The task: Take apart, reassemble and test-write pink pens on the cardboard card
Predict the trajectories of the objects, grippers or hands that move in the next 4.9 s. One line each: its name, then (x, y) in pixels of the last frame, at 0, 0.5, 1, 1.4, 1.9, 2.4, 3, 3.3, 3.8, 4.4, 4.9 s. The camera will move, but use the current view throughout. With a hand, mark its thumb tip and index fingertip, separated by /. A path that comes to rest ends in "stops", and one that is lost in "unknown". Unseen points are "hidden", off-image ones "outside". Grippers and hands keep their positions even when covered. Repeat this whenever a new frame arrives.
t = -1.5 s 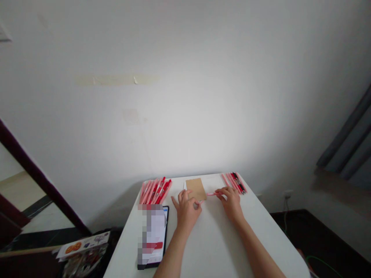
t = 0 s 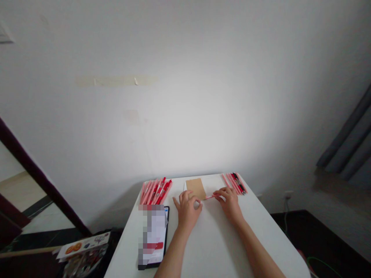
pink pen barrel with red end: (213, 196) (210, 201) (212, 200) (212, 199) (214, 199) (215, 199) (212, 204) (209, 206) stops
left hand: (199, 205)/(200, 204) (204, 206)/(204, 204) (203, 206)/(205, 204) (203, 206)/(204, 205) (202, 207)/(203, 207) (203, 207)/(202, 207) (197, 202)/(197, 199) (190, 199)/(189, 195) (187, 200)/(185, 195) (187, 200)/(185, 196) (183, 199)/(182, 198)
right hand: (216, 195)/(214, 194) (214, 198)/(211, 197) (213, 198)/(210, 194) (214, 196)/(211, 194) (218, 194)/(214, 195) (219, 196)/(214, 197) (218, 200)/(212, 201) (214, 201)/(209, 202) (212, 201)/(208, 201) (215, 199)/(210, 196) (218, 199)/(213, 195)

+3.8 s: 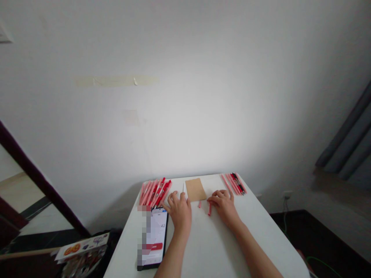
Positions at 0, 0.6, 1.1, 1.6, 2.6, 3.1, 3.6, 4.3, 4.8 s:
white pen refill: (183, 188) (183, 188) (184, 189) (187, 188) (204, 199) (206, 196) (207, 194) (210, 193) (210, 193)
pink pen grip section: hidden hidden (184, 197) (185, 195) (196, 200) (195, 198) (190, 195) (185, 199) (185, 198)
left hand: (186, 200)/(185, 195) (186, 201)/(185, 196) (183, 199)/(182, 198) (183, 197)/(181, 198) (199, 201)/(199, 200) (195, 199)/(196, 197) (190, 195)/(188, 197) (183, 199)/(180, 199) (183, 199)/(180, 199)
right hand: (212, 201)/(207, 201) (214, 199)/(209, 197) (217, 199)/(212, 196) (216, 198)/(212, 195) (213, 197)/(210, 196) (215, 195)/(213, 194) stops

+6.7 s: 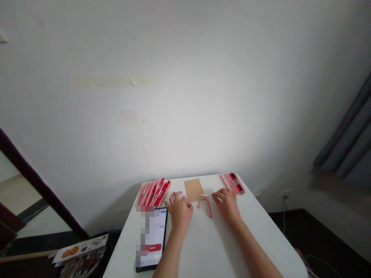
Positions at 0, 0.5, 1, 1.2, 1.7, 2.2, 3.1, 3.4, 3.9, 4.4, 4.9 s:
white pen refill: (207, 195) (207, 196) (207, 196) (207, 196) (204, 196) (198, 199) (194, 204) (193, 201) (193, 202) (197, 208) (199, 209)
left hand: (187, 204)/(189, 206) (186, 203)/(187, 204) (187, 204)/(187, 203) (187, 203)/(187, 203) (191, 201)/(191, 201) (195, 199)/(196, 201) (190, 199)/(191, 201) (191, 201)/(191, 202) (192, 202)/(190, 202) (192, 202)/(190, 202) (189, 200)/(188, 200)
right hand: (214, 196)/(212, 196) (214, 196)/(212, 196) (214, 196)/(212, 196) (214, 196)/(212, 196) (211, 199)/(208, 199) (206, 202)/(202, 202) (206, 203)/(203, 199) (206, 201)/(203, 198) (207, 200)/(205, 201) stops

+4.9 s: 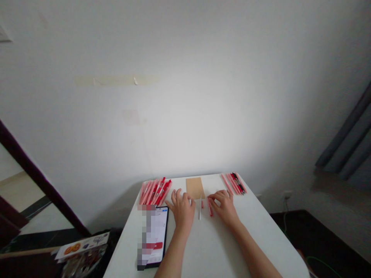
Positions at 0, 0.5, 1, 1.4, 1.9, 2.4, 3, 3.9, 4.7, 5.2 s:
left hand: (190, 199)/(189, 199) (182, 196)/(181, 192) (182, 198)/(183, 194) (182, 198)/(183, 194) (182, 198)/(183, 194) (182, 198)/(183, 194) (182, 197)/(182, 194) (201, 205)/(203, 204) stops
right hand: (211, 199)/(208, 199) (218, 202)/(210, 194) (218, 201)/(210, 195) (216, 200)/(209, 195) (210, 206)/(203, 203) (207, 207)/(203, 204) (208, 204)/(204, 202) (213, 196)/(211, 196) stops

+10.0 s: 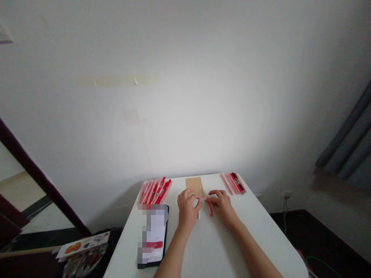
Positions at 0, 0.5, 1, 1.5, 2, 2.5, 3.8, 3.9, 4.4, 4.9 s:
pink pen barrel with red end: (210, 207) (210, 208) (213, 199) (211, 196) (208, 197) (208, 198) (213, 191) (213, 191) (211, 192) (212, 196)
right hand: (211, 201)/(204, 200) (214, 203)/(208, 204) (216, 197)/(211, 197) (216, 195)/(211, 194) (214, 196)/(209, 195) (213, 196)/(208, 195) (214, 194)/(213, 193) (214, 194)/(213, 192) (214, 195)/(212, 194) (215, 197)/(213, 196)

